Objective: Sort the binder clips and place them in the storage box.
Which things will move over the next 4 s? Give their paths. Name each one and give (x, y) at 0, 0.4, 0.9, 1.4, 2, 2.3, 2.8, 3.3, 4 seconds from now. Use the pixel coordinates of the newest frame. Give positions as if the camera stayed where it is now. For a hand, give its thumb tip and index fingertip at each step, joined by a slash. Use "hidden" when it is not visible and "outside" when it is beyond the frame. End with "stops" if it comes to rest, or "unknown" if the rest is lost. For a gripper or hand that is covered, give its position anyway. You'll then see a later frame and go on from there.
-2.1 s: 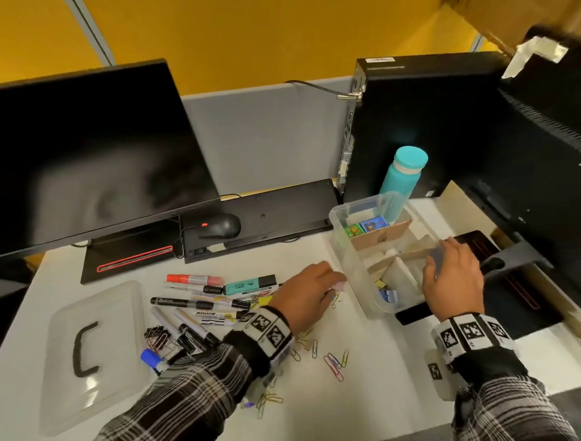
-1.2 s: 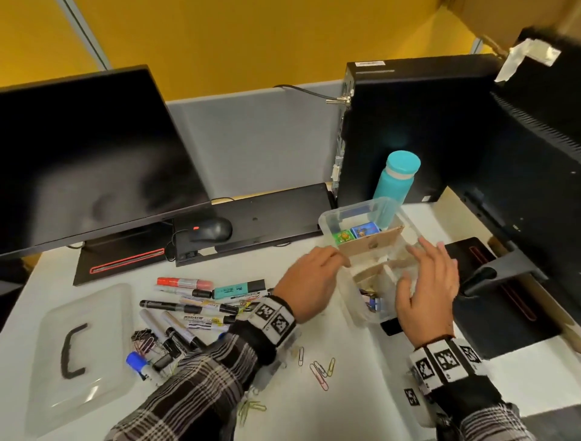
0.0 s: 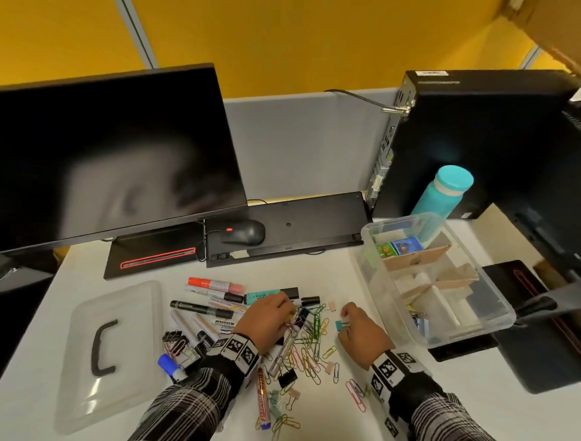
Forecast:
yellow binder clip: (290, 317) (263, 302) (229, 301) hidden hidden hidden hidden hidden hidden
teal binder clip: (340, 326) (347, 316) hidden hidden hidden hidden hidden hidden hidden
peach binder clip: (329, 367) (329, 367) (329, 367) (329, 367) (329, 367) (327, 363) (339, 346) (424, 296) hidden
large black binder clip: (287, 378) (287, 378) (287, 378) (287, 378) (287, 378) (293, 376) (299, 370) (299, 341) (383, 313)
left hand: (289, 321)/(296, 308) (274, 308)/(276, 289) (240, 301)/(241, 292) (198, 317)/(210, 323) (279, 374)/(303, 360) (279, 375)/(301, 359) (296, 376)/(308, 352) (306, 352)/(308, 326) (387, 323)/(391, 297)
right hand: (344, 326)/(342, 317) (349, 316)/(346, 317) (349, 293)/(347, 285) (326, 306)/(335, 307) (343, 316)/(333, 319) (325, 360)/(334, 354) (329, 346)/(340, 344) (419, 300)/(427, 302) (472, 294)/(487, 275)

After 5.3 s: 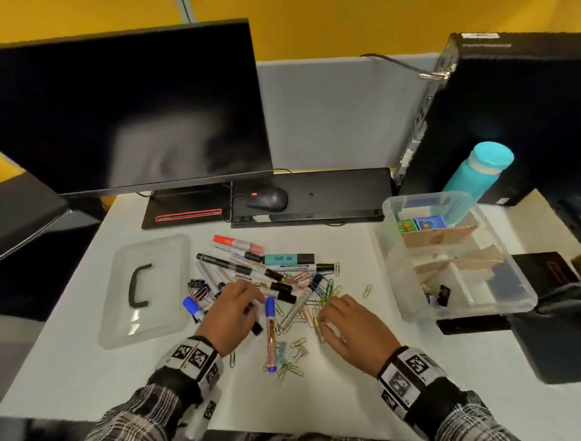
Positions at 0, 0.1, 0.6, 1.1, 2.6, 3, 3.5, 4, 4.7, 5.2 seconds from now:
mint green binder clip: (281, 348) (281, 348) hidden hidden (297, 310) hidden hidden hidden hidden hidden
purple binder clip: (238, 329) (238, 329) (238, 329) (238, 329) (237, 306) (179, 275) (173, 306) (207, 291) (298, 289) (379, 278)
left hand: (257, 306)/(265, 301) (268, 329)/(269, 321) (281, 366)/(280, 351) (291, 334)/(297, 324) (237, 305)/(243, 298) (173, 274)/(183, 269) (175, 294)/(173, 300) (210, 279)/(207, 288) (314, 286)/(307, 297) (395, 276)/(394, 279)
right hand: (323, 326)/(319, 322) (309, 347)/(305, 340) (320, 329)/(319, 329) (306, 348)/(306, 344) (296, 300)/(296, 310) (267, 300)/(255, 308) (236, 324)/(227, 315) (295, 271)/(293, 269) (432, 277)/(423, 275) (486, 277)/(503, 256)

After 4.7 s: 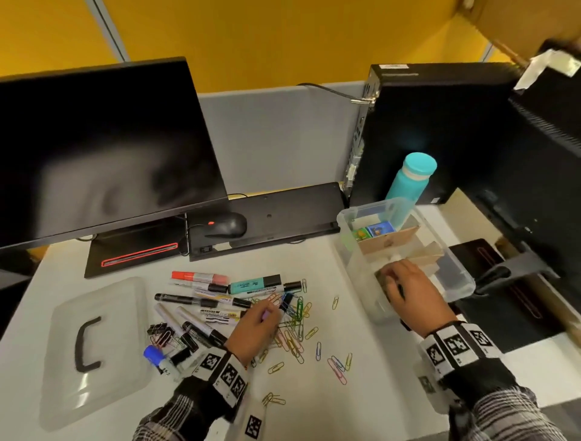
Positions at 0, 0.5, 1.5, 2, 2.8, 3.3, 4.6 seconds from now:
purple binder clip: (267, 315) (343, 289) hidden hidden hidden hidden hidden
black binder clip: (181, 356) (181, 356) (179, 359) (178, 361) (214, 328) (244, 311) (207, 328)
bunch of small black binder clips: (159, 334) (159, 334) (159, 334) (159, 334) (153, 336) (148, 332) (142, 333)
left hand: (282, 309)/(277, 322) (356, 286)/(355, 288) (248, 308)/(258, 294) (164, 370)/(167, 368) (149, 363)/(161, 346) (180, 362)/(187, 343) (142, 336)/(133, 323)
right hand: (387, 279)/(380, 279) (431, 272)/(441, 250) (362, 268)/(361, 242) (201, 365)/(185, 353) (202, 336)/(201, 326) (238, 317)/(228, 314) (178, 311)/(191, 313)

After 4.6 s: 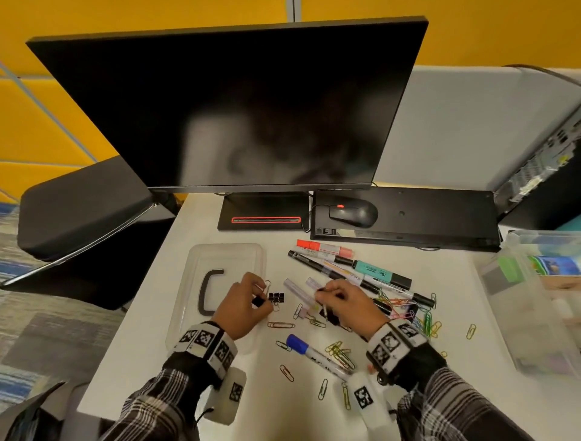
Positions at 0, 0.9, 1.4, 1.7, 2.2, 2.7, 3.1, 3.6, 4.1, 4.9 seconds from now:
black binder clip: (332, 315) hidden hidden hidden hidden (555, 297) outside hidden hidden hidden
bunch of small black binder clips: (270, 298) (276, 300) (269, 295) (273, 295) (277, 301) (331, 299) (406, 330) (394, 318) (569, 331) outside
left hand: (270, 301)/(265, 287) (279, 303)/(282, 286) (276, 298)/(275, 287) (278, 300)/(280, 288) (284, 305)/(287, 294) (341, 303)/(344, 294) (417, 338)/(418, 325) (399, 328)/(404, 316) (572, 339)/outside (538, 321)/(565, 307)
right hand: (314, 291)/(321, 295) (299, 316)/(302, 306) (309, 314)/(314, 299) (320, 316)/(318, 312) (319, 332)/(327, 329) (524, 277)/(534, 284) outside (573, 329)/outside outside outside

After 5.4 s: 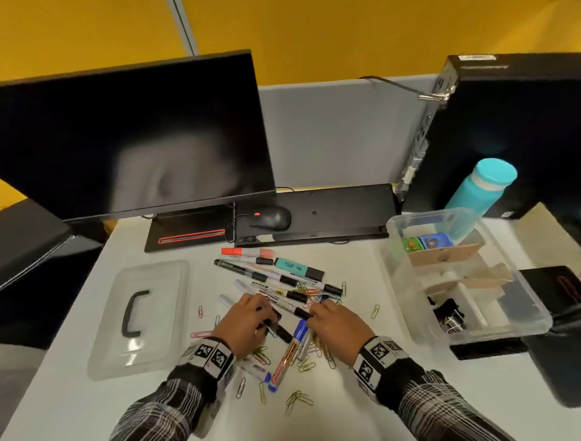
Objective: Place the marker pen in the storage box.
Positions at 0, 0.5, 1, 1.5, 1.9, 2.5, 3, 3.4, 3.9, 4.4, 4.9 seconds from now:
blue marker with red label: (289, 355) (289, 355) (278, 360) (322, 263) (435, 249) hidden hidden hidden hidden hidden hidden
white marker with blue cap: (249, 366) (249, 366) (239, 364) (251, 352) (278, 301) (288, 296) (346, 284) (399, 256) (435, 274) hidden hidden
thick black marker: (275, 328) (261, 333) (248, 337) (251, 340) (275, 292) (285, 283) (330, 266) (353, 262) (308, 274) (424, 262) (453, 275)
left hand: (267, 326)/(279, 320) (280, 311)/(284, 304) (253, 361)/(254, 336) (259, 353)/(267, 331) (285, 303)/(283, 290) (298, 291)/(296, 278) (350, 275)/(348, 267) (363, 264)/(371, 253) (317, 277)/(320, 269) (418, 271)/(429, 256) (444, 277)/(469, 266)
right hand: (329, 350)/(317, 338) (305, 346)/(295, 333) (307, 368)/(288, 350) (343, 271)/(329, 256) (459, 255)/(451, 236) (429, 276)/(426, 254) (347, 290)/(341, 266) (392, 254)/(396, 234) (440, 280)/(425, 264) (474, 285)/(495, 266) (478, 287)/(489, 270)

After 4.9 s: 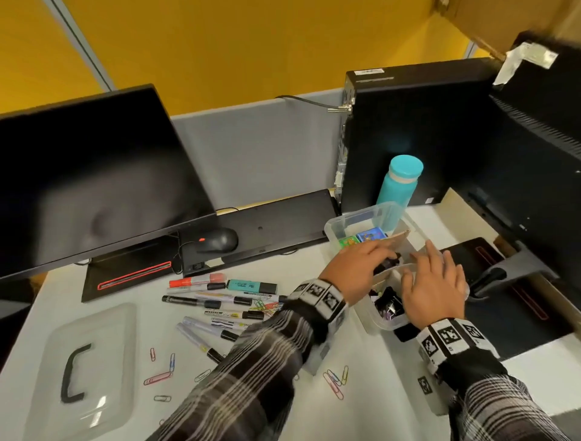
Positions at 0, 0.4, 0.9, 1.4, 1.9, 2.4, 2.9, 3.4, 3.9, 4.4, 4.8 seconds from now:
pair of white labelled markers: (233, 319) (233, 319) (226, 318) (240, 305) (327, 242) (381, 264) stops
pair of pale markers with black caps: (205, 336) (205, 336) (212, 342) (211, 341) (215, 303) (239, 311) (241, 313) (337, 262) (392, 258) (399, 259) (394, 260)
left hand: (376, 269)/(394, 254) (210, 332)/(225, 312) (196, 374)/(211, 339) (190, 367)/(198, 350) (211, 311)/(215, 301) (236, 315)/(240, 302) (238, 323)/(241, 303) (331, 273)/(335, 248) (374, 253)/(370, 250) (393, 267)/(404, 237) (374, 259)/(365, 250)
right hand: (407, 271)/(415, 254) (327, 265)/(325, 247) (243, 323)/(241, 309) (253, 315)/(253, 300) (348, 251)/(342, 240) (399, 256)/(378, 248) (409, 255)/(401, 241) (412, 266)/(426, 244) (407, 266)/(426, 244) stops

